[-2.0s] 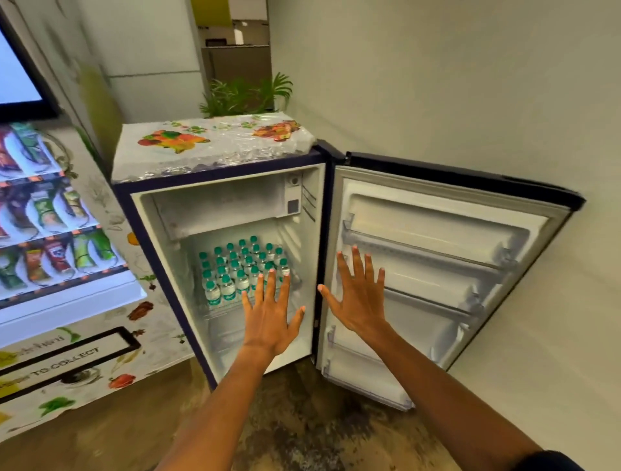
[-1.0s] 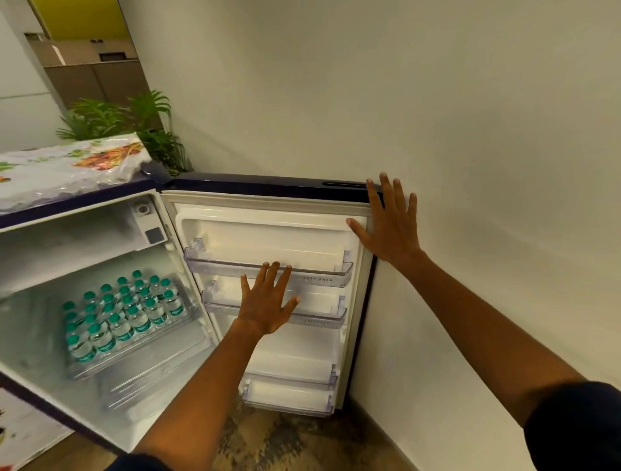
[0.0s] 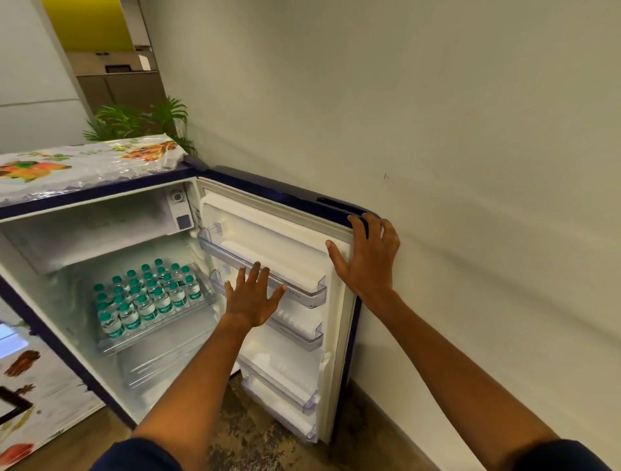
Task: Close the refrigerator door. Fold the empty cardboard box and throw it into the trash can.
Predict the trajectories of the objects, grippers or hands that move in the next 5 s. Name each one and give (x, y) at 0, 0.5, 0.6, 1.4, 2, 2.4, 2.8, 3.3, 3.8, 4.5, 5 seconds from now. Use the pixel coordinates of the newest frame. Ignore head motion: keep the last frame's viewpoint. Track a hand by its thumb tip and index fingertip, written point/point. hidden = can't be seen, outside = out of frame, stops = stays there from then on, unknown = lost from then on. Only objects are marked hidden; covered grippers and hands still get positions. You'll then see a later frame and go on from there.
purple refrigerator door: (286, 311) (248, 338) (230, 337) (153, 343) (152, 302) (156, 291) (157, 288) (259, 343) stops
left hand: (282, 285)/(266, 266) (205, 298)/(202, 298) (177, 299)/(178, 297) outside outside outside outside outside outside outside outside
right hand: (331, 241)/(354, 221) (234, 289)/(254, 261) (196, 307)/(218, 274) (50, 329)/(48, 282) (100, 223)/(106, 193) (88, 220)/(102, 191) (84, 221)/(98, 187) (7, 320)/outside outside outside outside

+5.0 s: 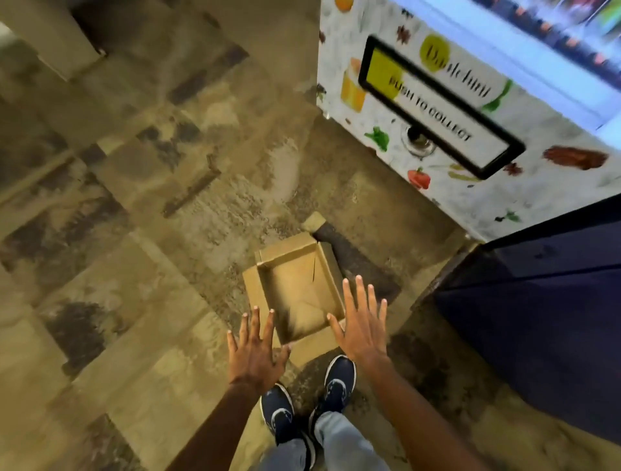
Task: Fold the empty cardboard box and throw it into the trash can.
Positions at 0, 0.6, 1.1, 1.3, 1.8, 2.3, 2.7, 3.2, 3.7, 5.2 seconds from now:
empty cardboard box: (296, 296) (296, 296) (300, 303) (303, 303) (341, 276) (461, 285) (506, 368) outside outside hidden
left hand: (290, 342)/(270, 307) (287, 317)/(262, 302) (271, 324)/(269, 325) (267, 327)/(265, 328) (285, 312)/(288, 305) (371, 332)/(388, 300) outside/(531, 443) outside outside unknown
right hand: (330, 314)/(348, 279) (329, 305)/(342, 283) (344, 318)/(343, 313) (350, 322)/(349, 316) (410, 300)/(405, 295) (560, 311)/(532, 308) outside/(603, 405) outside unknown

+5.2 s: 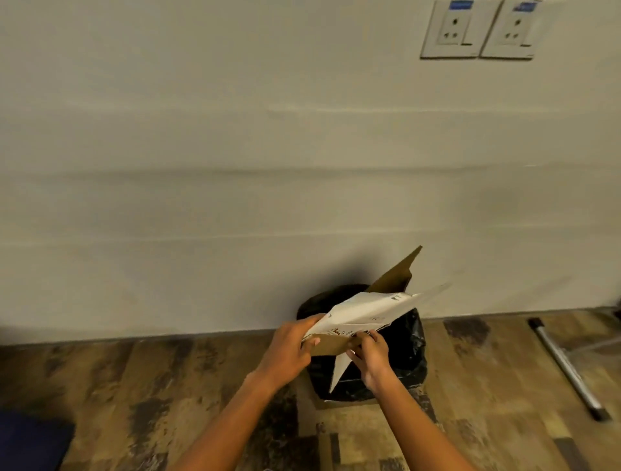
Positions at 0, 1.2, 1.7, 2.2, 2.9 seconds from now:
empty cardboard box: (361, 319) (375, 312) (377, 317) (355, 308) (358, 320)
left hand: (321, 339)/(327, 313) (359, 316)/(371, 309) (363, 302)/(371, 290) (339, 315)/(337, 289) (334, 311)/(322, 290)
right hand: (357, 335)/(357, 329) (385, 334)/(400, 305) (373, 315)/(374, 305) (356, 307)/(356, 299) (359, 321)/(362, 311)

